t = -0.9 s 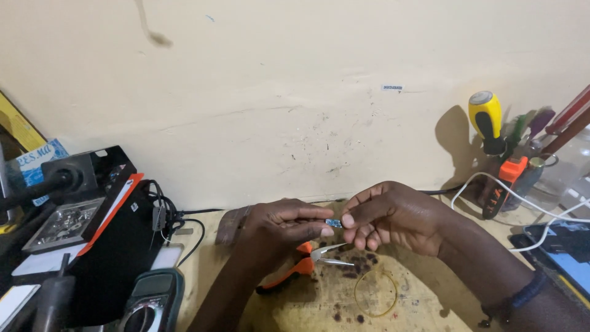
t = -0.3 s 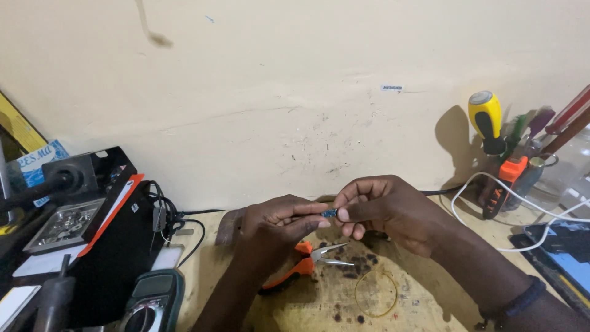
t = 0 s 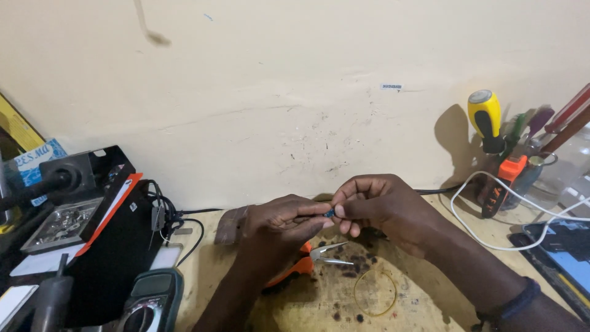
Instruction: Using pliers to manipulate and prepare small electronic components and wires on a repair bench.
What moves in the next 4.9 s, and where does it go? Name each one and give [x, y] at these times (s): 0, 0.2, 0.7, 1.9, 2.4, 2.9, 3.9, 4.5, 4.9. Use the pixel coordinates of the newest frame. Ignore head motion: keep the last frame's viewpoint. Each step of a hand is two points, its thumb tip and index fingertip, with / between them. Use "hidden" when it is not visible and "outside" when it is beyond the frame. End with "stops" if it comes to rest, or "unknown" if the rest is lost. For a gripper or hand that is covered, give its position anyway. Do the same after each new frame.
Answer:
small blue circuit board: [330, 213] [329, 213] [329, 213] [333, 217] [335, 219] [338, 221] [381, 273] [355, 262] [341, 255]
orange-handled needle-nose pliers: [302, 263] [302, 263] [302, 263] [302, 263] [302, 263] [302, 263] [295, 241] [256, 239] [262, 243]
left hand: [328, 223]/[329, 207] [329, 222]/[328, 207] [327, 222]/[329, 208] [327, 221]/[330, 208] [327, 223]/[332, 211] [328, 224]/[333, 214] [377, 274]/[380, 270] [334, 246]/[337, 245] [331, 255]/[345, 252]
right hand: [338, 210]/[335, 210] [337, 212]/[333, 210] [335, 208]/[331, 212] [338, 197]/[339, 210] [340, 198]/[341, 209] [340, 202]/[343, 213] [415, 258]/[416, 269] [415, 257]/[410, 268] [407, 261]/[402, 269]

